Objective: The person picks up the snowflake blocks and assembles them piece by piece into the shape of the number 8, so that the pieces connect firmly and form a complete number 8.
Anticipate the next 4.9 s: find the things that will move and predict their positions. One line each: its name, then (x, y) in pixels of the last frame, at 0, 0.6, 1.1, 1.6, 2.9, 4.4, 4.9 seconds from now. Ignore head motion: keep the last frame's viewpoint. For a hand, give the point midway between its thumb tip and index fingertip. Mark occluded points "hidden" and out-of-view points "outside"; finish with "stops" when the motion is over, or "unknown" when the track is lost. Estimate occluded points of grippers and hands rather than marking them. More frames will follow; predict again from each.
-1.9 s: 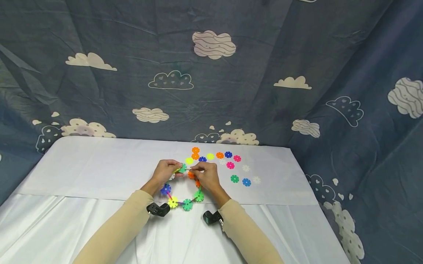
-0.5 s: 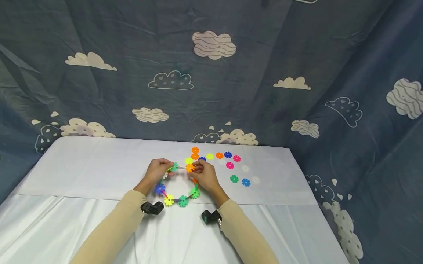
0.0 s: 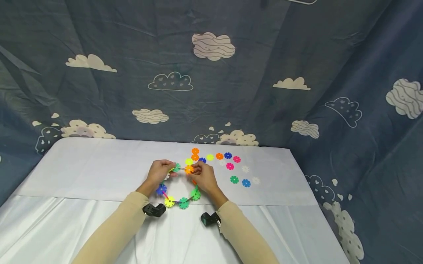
multicolored snowflake block ring: (179, 186) (176, 190) (179, 189) (180, 180) (170, 171) stops
yellow snowflake block: hidden (200, 167) (200, 167) (200, 167) (200, 167) (187, 162) (186, 163)
left hand: (182, 163) (187, 168) (193, 165) (191, 171) stops
right hand: (196, 170) (198, 176) (202, 185) (204, 180) (206, 166) (194, 160) (193, 161)

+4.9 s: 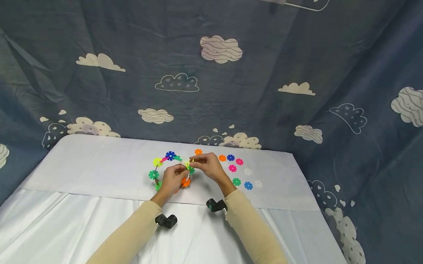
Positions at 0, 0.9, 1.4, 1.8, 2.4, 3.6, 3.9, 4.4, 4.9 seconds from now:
right hand: (196, 161) (196, 164) (195, 165) (196, 164) (197, 163) (197, 163) (204, 159) (211, 160) (210, 157)

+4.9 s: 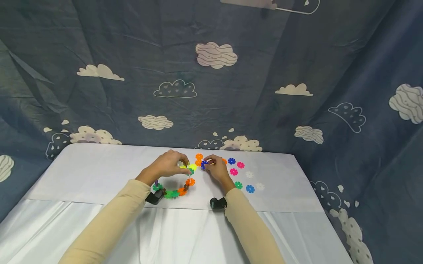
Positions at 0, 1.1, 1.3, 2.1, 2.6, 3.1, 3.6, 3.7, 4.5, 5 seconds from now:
multicolored snowflake block ring: (174, 178) (174, 178) (174, 178) (178, 181) (187, 177) (185, 177) stops
yellow snowflake block: (184, 166) hidden hidden (190, 165) (189, 159) (185, 160) (179, 159) stops
dark blue snowflake block: (204, 164) (187, 161) (187, 161) (188, 158) (187, 152) (182, 152) (175, 150) stops
green snowflake block: (238, 185) (238, 185) (238, 185) (238, 185) (238, 185) (238, 185) (238, 185) (237, 184) (233, 182) (189, 143)
left hand: (197, 170) (198, 169) (197, 169) (199, 168) (196, 154) (189, 153) (182, 153) stops
right hand: (210, 162) (197, 159) (197, 160) (197, 156) (197, 150) (202, 149) (242, 181) (243, 183) (238, 179) (197, 142)

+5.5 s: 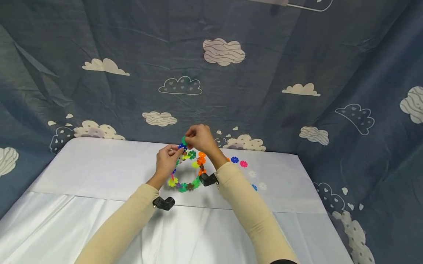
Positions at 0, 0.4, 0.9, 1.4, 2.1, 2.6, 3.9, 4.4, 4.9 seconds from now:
yellow snowflake block: (185, 156) (185, 156) (187, 158) (183, 158) (183, 158) (184, 158) (191, 160) stops
green snowflake block: (184, 141) (183, 142) (183, 142) (179, 143) (175, 144) (176, 144) (187, 144) stops
light blue snowflake block: (254, 187) (254, 187) (254, 187) (254, 187) (254, 187) (255, 187) (189, 135) (187, 136) (188, 139)
right hand: (191, 137) (187, 138) (188, 140) (210, 141) (255, 184) (258, 187) (195, 132) (193, 134) (194, 137)

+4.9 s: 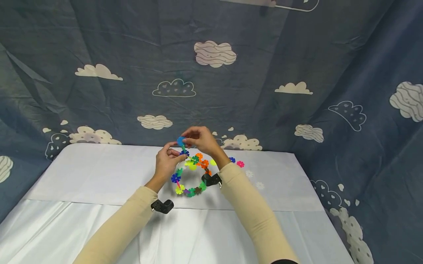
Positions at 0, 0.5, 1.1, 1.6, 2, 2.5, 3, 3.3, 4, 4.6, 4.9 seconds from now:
white snowflake block: hidden hidden hidden hidden hidden (262, 185) (237, 170) (214, 151) (190, 138) stops
right hand: (189, 139) (191, 143) (191, 140) (196, 140) (240, 161) (265, 184) (243, 167) (220, 149) (198, 132) (196, 133) (196, 135)

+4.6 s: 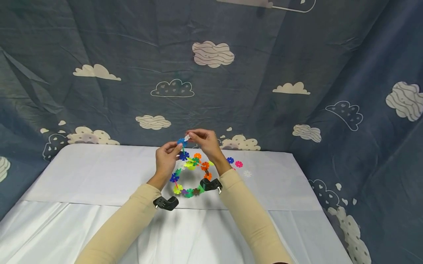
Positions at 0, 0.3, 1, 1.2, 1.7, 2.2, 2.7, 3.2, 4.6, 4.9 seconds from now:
multicolored snowflake block ring: (191, 177) (190, 180) (188, 181) (188, 182) (190, 180) (199, 176) (199, 178) (197, 182) stops
dark blue snowflake block: (184, 155) (183, 157) (181, 158) (181, 157) (184, 157) (185, 158) (183, 162) stops
green snowflake block: (183, 150) (182, 151) (181, 151) (180, 151) (182, 151) (182, 152) (179, 157) stops
light blue snowflake block: (182, 143) (181, 144) (180, 144) (179, 144) (181, 143) (178, 145) (176, 153) (175, 154) (179, 154) (180, 153)
white snowflake block: (186, 138) (186, 140) (184, 139) (183, 141) (184, 139) (179, 140) (176, 145) (176, 145) stops
pink snowflake block: hidden hidden hidden hidden hidden hidden hidden (232, 170) (184, 138) (182, 140)
right hand: (195, 133) (195, 135) (192, 136) (192, 137) (192, 134) (187, 137) (209, 142) (237, 170) (191, 134) (189, 136)

